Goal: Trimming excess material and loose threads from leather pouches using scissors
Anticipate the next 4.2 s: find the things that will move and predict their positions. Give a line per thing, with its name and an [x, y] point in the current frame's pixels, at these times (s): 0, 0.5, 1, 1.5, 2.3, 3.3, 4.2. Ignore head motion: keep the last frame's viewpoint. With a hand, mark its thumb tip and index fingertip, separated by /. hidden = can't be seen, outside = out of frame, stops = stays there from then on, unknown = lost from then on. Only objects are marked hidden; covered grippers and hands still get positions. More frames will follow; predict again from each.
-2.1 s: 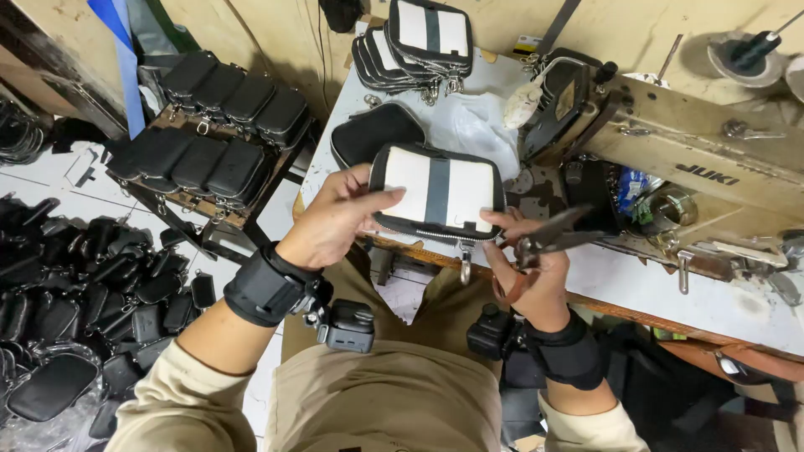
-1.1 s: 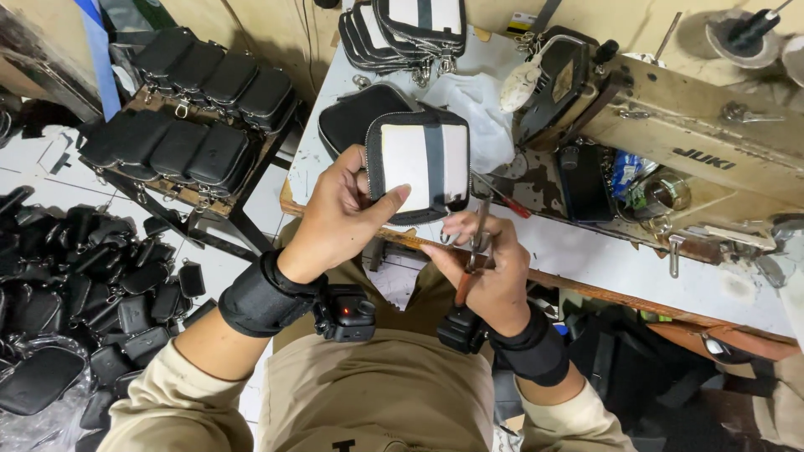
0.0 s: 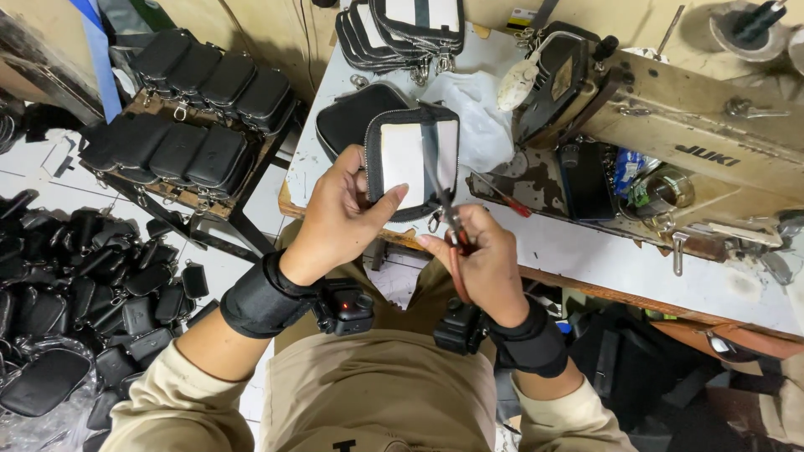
red-handled scissors: [452, 229] [453, 227] [455, 226] [479, 212] [441, 224] [446, 226] [470, 271]
black pouch piece with striped white lining: [412, 163] [411, 165] [411, 164] [418, 168] [415, 164] [402, 167] [393, 165]
left hand: [398, 189]/[391, 172] [399, 190]/[390, 171] [396, 191]/[387, 174] [404, 184]/[396, 162] [404, 204]/[396, 176] [401, 193]/[390, 166] [386, 184]/[375, 151]
right hand: [421, 241]/[444, 223] [430, 229]/[425, 234] [433, 232]/[425, 231] [451, 217]/[442, 215] [431, 226]/[432, 221] [430, 223]/[430, 219] [458, 287]/[455, 285]

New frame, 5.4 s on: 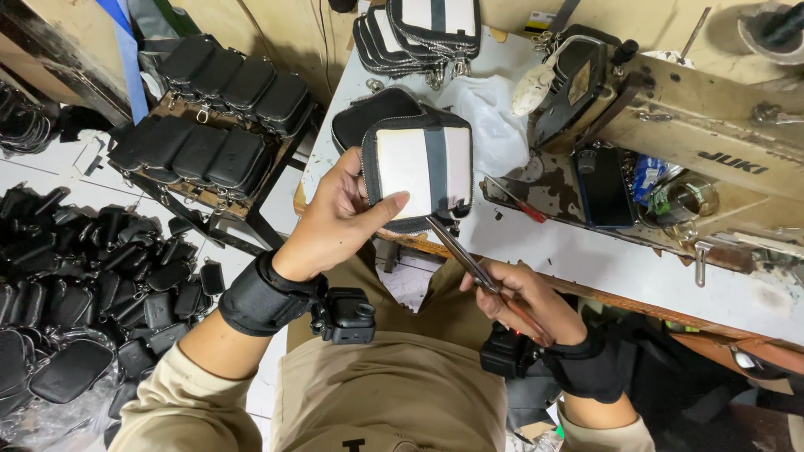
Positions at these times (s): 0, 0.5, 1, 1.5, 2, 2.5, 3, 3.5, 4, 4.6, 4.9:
red-handled scissors: [485, 279] [508, 280] [478, 261] [477, 255] [525, 214] [531, 208] [526, 221] [525, 229] [521, 232] [502, 234] [525, 224]
black pouch piece with striped white lining: [417, 169] [397, 170] [398, 171] [399, 169] [437, 208] [440, 218] [435, 234] [439, 239] stops
left hand: [404, 195]/[396, 156] [392, 181]/[382, 156] [402, 188]/[389, 153] [401, 182]/[388, 156] [406, 224]/[410, 182] [402, 213]/[391, 167] [417, 192]/[418, 180] [424, 205]/[429, 197] [426, 208]/[426, 208] [435, 221]/[438, 217] [405, 225]/[406, 203]
right hand: [475, 298]/[468, 295] [479, 297]/[482, 278] [456, 278]/[479, 255] [457, 273]/[480, 257] [504, 225]/[504, 213] [497, 222]/[506, 208] [487, 233]/[499, 217] [486, 236]/[498, 219] [486, 242]/[495, 229] [472, 242]/[479, 233] [492, 235]/[500, 223]

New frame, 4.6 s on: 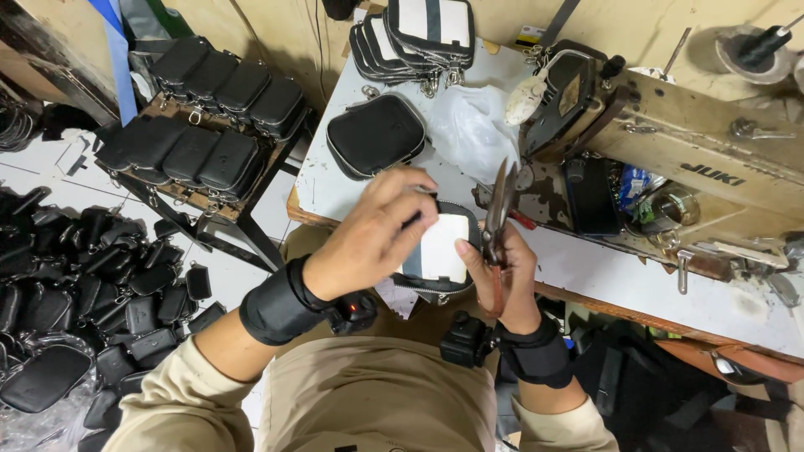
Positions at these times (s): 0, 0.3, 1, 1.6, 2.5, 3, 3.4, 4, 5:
red-handled scissors: [492, 239] [515, 229] [473, 237] [464, 238] [491, 238] [469, 233] [508, 233] [477, 265] [464, 233]
black pouch piece with striped white lining: [425, 247] [426, 246] [408, 248] [411, 260] [413, 259] [412, 261] [404, 254] [403, 252] [413, 258]
left hand: [429, 224]/[432, 220] [399, 227]/[400, 206] [408, 233]/[414, 218] [422, 239]/[419, 231] [412, 227]/[417, 214] [414, 231]/[417, 216] [400, 218]/[402, 204] [402, 217]/[402, 205] [421, 224]/[424, 208]
right hand: [463, 245]/[470, 237] [483, 239]/[491, 228] [445, 223]/[461, 217] [455, 233]/[461, 225] [465, 228]/[479, 215] [453, 232]/[468, 219] [478, 237]/[497, 231] [454, 277]/[474, 262] [445, 232]/[455, 222]

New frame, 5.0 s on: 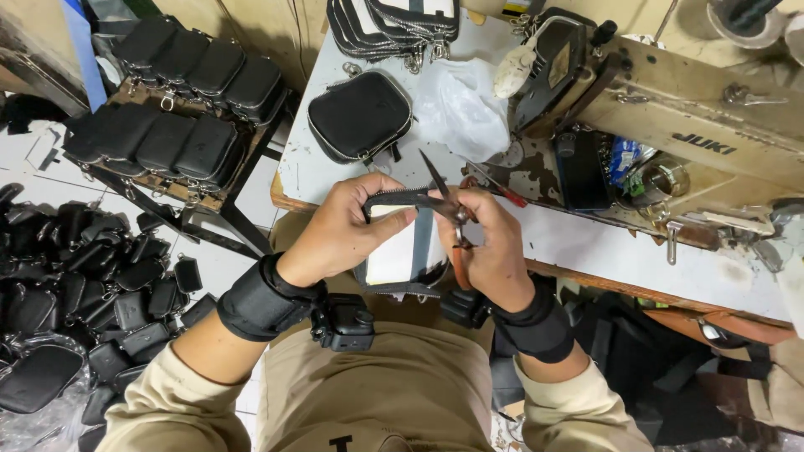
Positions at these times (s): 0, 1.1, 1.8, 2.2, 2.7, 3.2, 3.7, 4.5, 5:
red-handled scissors: [456, 215] [473, 208] [441, 217] [435, 219] [435, 217] [511, 209] [507, 219] [503, 208] [481, 211]
black pouch piece with striped white lining: [404, 244] [403, 241] [402, 247] [402, 249] [400, 249] [378, 107] [359, 116] stops
left hand: [410, 208]/[413, 191] [412, 224]/[417, 207] [411, 222]/[416, 205] [412, 218]/[420, 202] [407, 216]/[413, 200] [366, 106]/[379, 102] [343, 204]/[342, 172] [321, 246]/[314, 223] [352, 185]/[351, 161]
right hand: [436, 215]/[446, 204] [436, 208]/[450, 199] [433, 215]/[443, 201] [429, 215]/[434, 203] [424, 216]/[433, 203] [480, 210]/[490, 208] [482, 228]/[495, 222] [486, 215]/[488, 214] [463, 219]/[472, 213]

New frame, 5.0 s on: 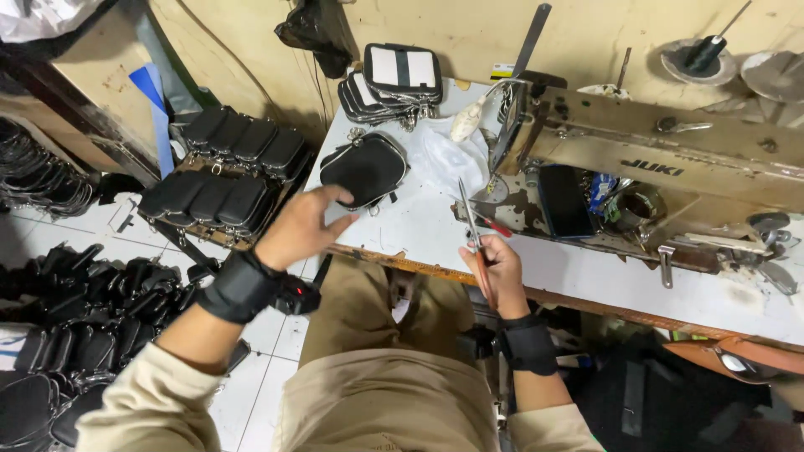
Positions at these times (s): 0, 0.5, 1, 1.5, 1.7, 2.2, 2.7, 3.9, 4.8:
red-handled scissors: [476, 244] [474, 244] [477, 256] [476, 255] [478, 258] [474, 262] [493, 211] [520, 227] [501, 233]
black pouch piece with striped white lining: [402, 69] [402, 69] [402, 69] [402, 69] [411, 74] [382, 55] [400, 179] [423, 229] [389, 248]
left hand: [353, 217]/[353, 198] [385, 192]/[365, 128] [370, 204]/[368, 132] [392, 76]/[371, 76] [393, 91]/[373, 84] [376, 81]/[366, 70] [375, 205]/[374, 192] [342, 246]/[346, 196] [370, 204]/[383, 197]
right hand: [460, 251]/[468, 246] [460, 257]/[470, 253] [464, 264]/[472, 262] [462, 267]/[474, 266] [464, 267]/[474, 266] [459, 270]/[465, 265] [454, 223]/[477, 194] [476, 233]/[505, 230] [459, 244]/[481, 236]

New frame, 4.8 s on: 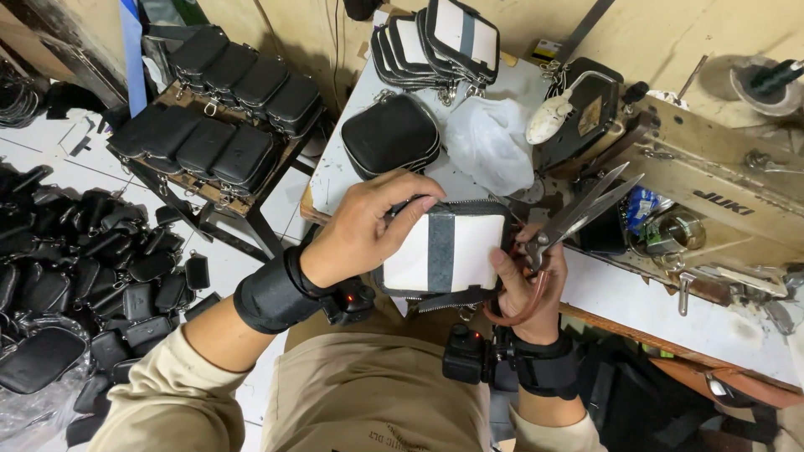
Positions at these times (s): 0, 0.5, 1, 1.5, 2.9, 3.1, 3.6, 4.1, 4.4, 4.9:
red-handled scissors: [546, 241] [547, 244] [536, 246] [545, 240] [489, 241] [503, 239] [496, 232] [515, 227] [505, 228] [508, 229]
left hand: [431, 200]/[447, 195] [436, 224]/[441, 211] [441, 226]/[446, 225] [432, 230]/[435, 201] [440, 232]/[456, 218] [437, 228]/[450, 214] [437, 232]/[451, 219] stops
right hand: [498, 245]/[523, 240] [500, 249]/[525, 244] [481, 250]/[506, 246] [496, 247]/[519, 242] [461, 222]/[476, 229] [464, 219]/[482, 222] [460, 220]/[480, 216] [467, 227]/[488, 217] [457, 227]/[482, 217] [459, 228]/[489, 214]

